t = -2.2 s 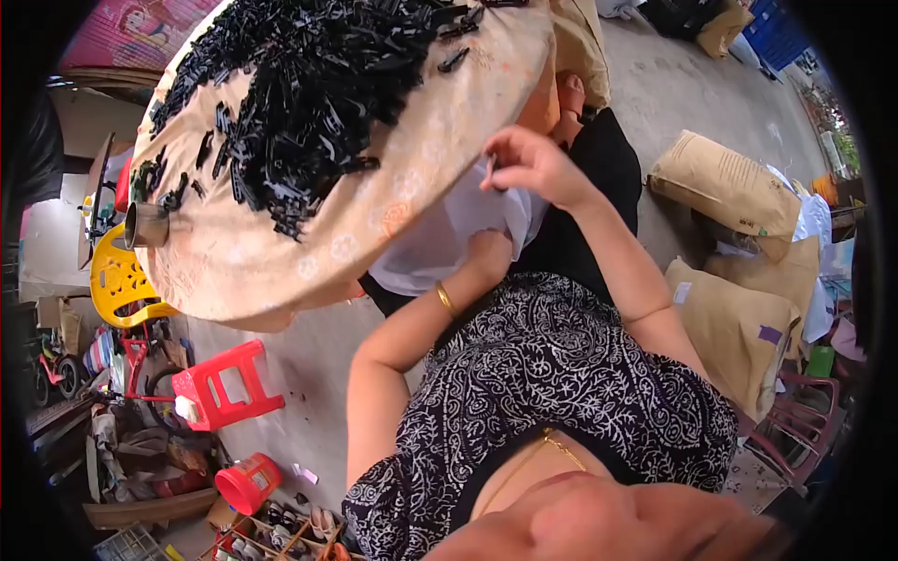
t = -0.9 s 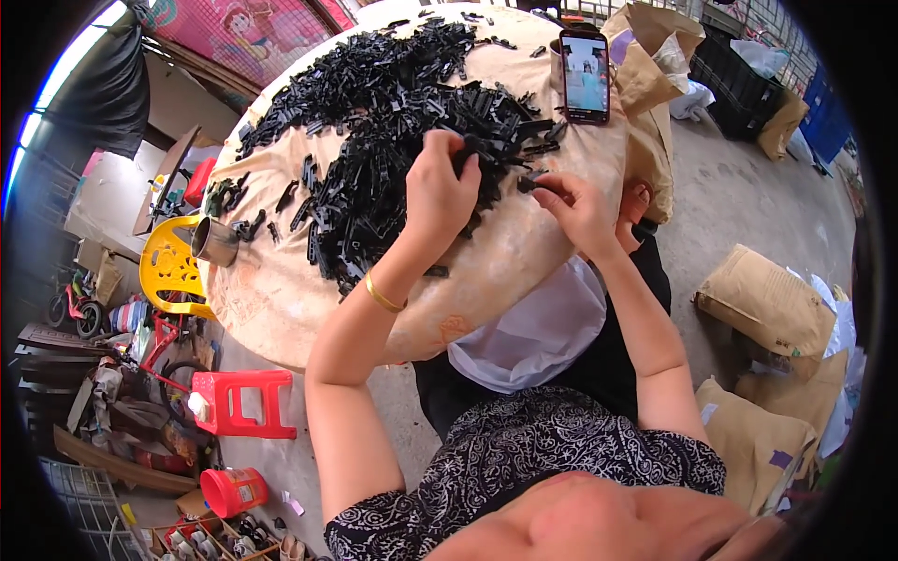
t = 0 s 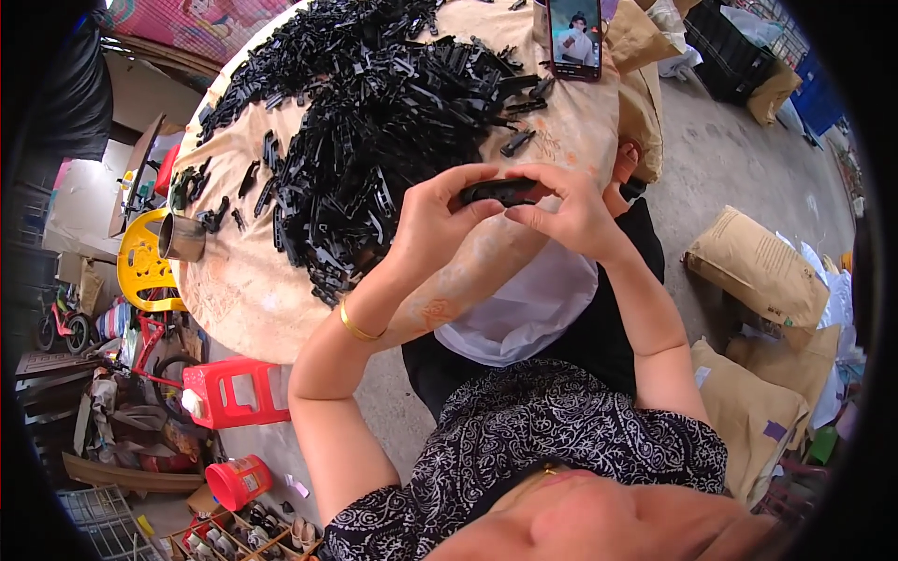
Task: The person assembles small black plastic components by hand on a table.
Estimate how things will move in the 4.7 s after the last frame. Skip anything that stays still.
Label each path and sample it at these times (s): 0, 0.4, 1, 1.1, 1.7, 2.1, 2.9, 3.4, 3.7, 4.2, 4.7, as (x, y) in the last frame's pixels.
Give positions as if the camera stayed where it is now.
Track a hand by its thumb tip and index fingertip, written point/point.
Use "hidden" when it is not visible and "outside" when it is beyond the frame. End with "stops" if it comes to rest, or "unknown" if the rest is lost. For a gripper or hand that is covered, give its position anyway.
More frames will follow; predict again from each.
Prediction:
black plastic clip body: (497, 192) (508, 207) (515, 240) (515, 240) (515, 240) (515, 240) (515, 240) (515, 240) (515, 240) (521, 308) hidden
black plastic clip body: hidden hidden hidden hidden (457, 161) (485, 188) (512, 201) (515, 202) (506, 194) (527, 293) hidden
left hand: (493, 204)/(492, 173) (502, 220)/(502, 189) (507, 215)/(500, 202) (486, 146)/(478, 146) (457, 122)/(472, 130) (501, 198)/(497, 178) (493, 218)/(504, 188) (500, 220)/(513, 189) (500, 214)/(504, 188) (478, 103)/(479, 95) (471, 81)/(448, 82)
right hand: (514, 214)/(513, 175) (523, 230)/(521, 195) (520, 152)/(512, 137) (519, 155)/(513, 141) (510, 185)/(503, 171) (513, 209)/(501, 189) (523, 221)/(517, 186) (526, 217)/(524, 185) (519, 209)/(516, 183) (548, 303)/(536, 279) (506, 145)/(499, 137)

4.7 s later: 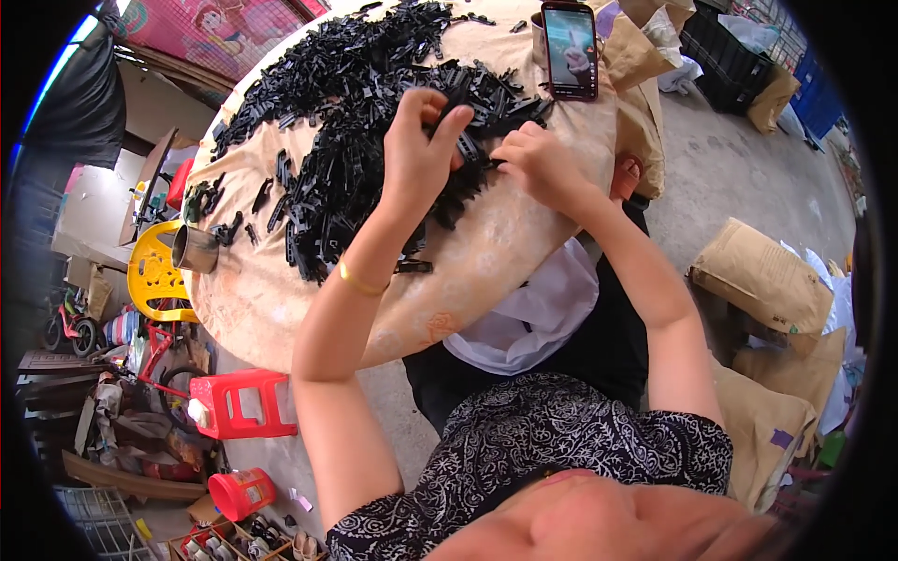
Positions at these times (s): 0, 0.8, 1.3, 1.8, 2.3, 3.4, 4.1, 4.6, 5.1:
black plastic clip body: (452, 107) (502, 226) (517, 230) (509, 231) (511, 230) (542, 291) hidden hidden hidden
black plastic clip body: hidden hidden hidden hidden hidden hidden (495, 189) (498, 223) (533, 268)
left hand: (467, 106)/(447, 107) (500, 240)/(504, 216) (505, 241)/(513, 213) (506, 246)/(513, 220) (511, 243)/(511, 225) (473, 161)/(478, 160) (477, 204)/(475, 193) (494, 235)/(493, 198) (497, 252)/(506, 230)
right hand: (504, 164)/(497, 157) (514, 237)/(516, 206) (526, 246)/(516, 215) (528, 247)/(522, 220) (528, 243)/(525, 221) (530, 131)/(521, 119) (508, 212)/(512, 194) (512, 242)/(506, 203) (548, 274)/(540, 249)

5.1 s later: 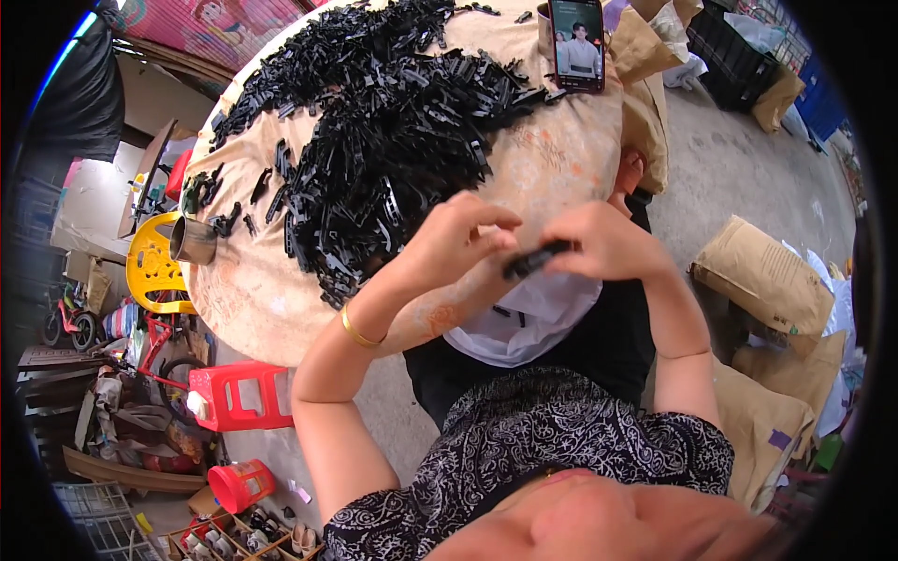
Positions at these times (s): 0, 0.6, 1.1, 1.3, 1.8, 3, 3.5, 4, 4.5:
black plastic clip body: hidden hidden (511, 126) (475, 146) (467, 168) (537, 250) hidden hidden hidden
black plastic clip body: hidden hidden (498, 203) (498, 203) (498, 203) (498, 203) (494, 183) (480, 186) (494, 187)
left hand: (502, 242)/(511, 220) (523, 109)/(521, 99) (487, 146)/(498, 129) (467, 156)/(468, 129) (477, 175)/(469, 154) (505, 237)/(521, 202) (491, 195)/(487, 171) (481, 197)/(481, 169) (492, 198)/(494, 175)
right hand: (553, 265)/(545, 239) (577, 102)/(562, 91) (520, 150)/(515, 140) (499, 162)/(489, 140) (508, 183)/(492, 160) (555, 268)/(554, 251) (516, 145)/(513, 132) (535, 138)/(536, 127) (534, 156)/(527, 138)

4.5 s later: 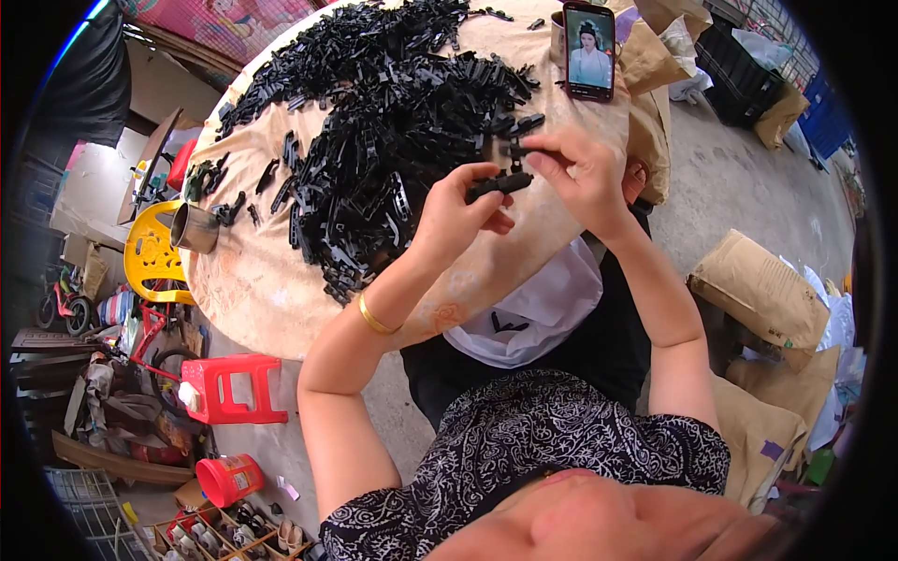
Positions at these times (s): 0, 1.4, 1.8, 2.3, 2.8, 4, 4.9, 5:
black plastic clip body: (500, 185) (520, 206) (520, 208) (527, 248) (527, 248) (527, 248) hidden hidden
black plastic clip body: hidden hidden hidden hidden (495, 183) (512, 203) hidden hidden
black plastic clip body: hidden (523, 128) (523, 128) (522, 130) (514, 133) (514, 133) (502, 138) (493, 177)
left hand: (496, 197)/(498, 176) (510, 222)/(514, 193) (506, 217)/(512, 193) (523, 240)/(517, 214) (487, 182)/(492, 174) (506, 215)/(512, 183) (499, 155)/(497, 150) (485, 192)/(489, 183)
right hand: (539, 157)/(533, 140) (533, 222)/(533, 195) (535, 225)/(532, 201) (541, 133)/(537, 118) (534, 165)/(526, 147) (528, 217)/(527, 189) (542, 297)/(537, 276) (532, 233)/(521, 217)

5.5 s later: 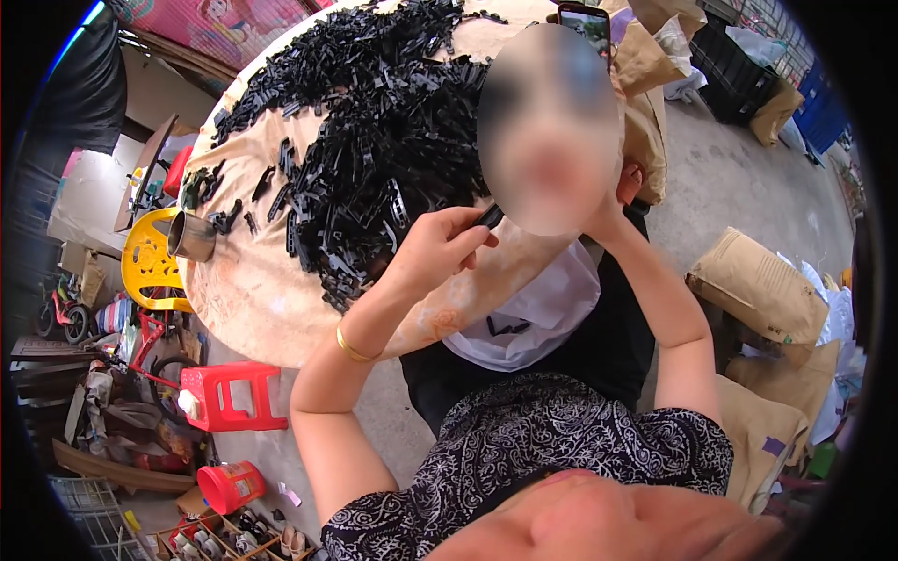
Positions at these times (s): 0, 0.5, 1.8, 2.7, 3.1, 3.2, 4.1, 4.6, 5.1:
white plastic bag: (528, 314) (528, 314) (528, 314) (531, 328) (523, 312) (529, 309) (517, 337) stops
black plastic clip body: (487, 219) (443, 215) (563, 320) hidden hidden hidden hidden hidden hidden
black plastic clip body: hidden hidden hidden hidden hidden hidden hidden (415, 234) (468, 278)
small black plastic lever: hidden hidden (416, 253) (416, 253) (416, 253) (416, 253) (429, 258) (486, 255) (490, 286)
left hand: (483, 228)/(492, 224) (451, 233)/(447, 211) (556, 365)/(546, 340) (542, 377)/(561, 356) (551, 370)/(551, 350) (554, 366)/(550, 342) (337, 222)/(324, 224) (398, 253)/(407, 240) (477, 298)/(474, 267)
right hand: (531, 179)/(525, 150) (470, 225)/(461, 208) (567, 327)/(565, 309) (531, 209)/(537, 181) (541, 221)/(543, 200) (548, 230)/(554, 209) (444, 260)/(439, 246) (490, 269)/(485, 245) (492, 296)/(481, 266)

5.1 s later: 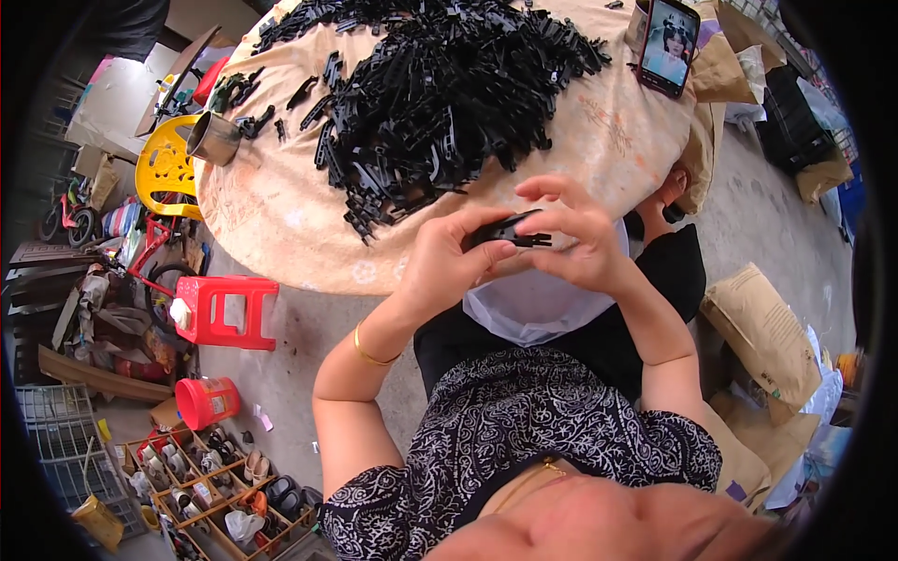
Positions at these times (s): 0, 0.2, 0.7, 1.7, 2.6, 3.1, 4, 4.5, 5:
black plastic clip body: (502, 229) (515, 233) (555, 265) hidden hidden hidden hidden hidden hidden
black plastic clip body: hidden hidden hidden (450, 179) (506, 207) (522, 186) (529, 228) (529, 225) (551, 273)
small black plastic lever: hidden hidden hidden hidden (515, 220) (532, 207) hidden hidden hidden
left hand: (508, 251)/(511, 219) (509, 250)/(517, 213) (537, 266)/(530, 220) (402, 175)/(430, 168) (492, 210)/(501, 201) (496, 198)/(508, 188) (507, 236)/(514, 213) (523, 238)/(519, 220) (491, 177)/(449, 158)
right hand: (527, 252)/(524, 218) (528, 257)/(522, 211) (568, 288)/(573, 262) (537, 124)/(538, 110) (521, 223)/(505, 187) (540, 219)/(536, 199) (537, 246)/(536, 214) (542, 245)/(536, 217) (567, 279)/(561, 253)

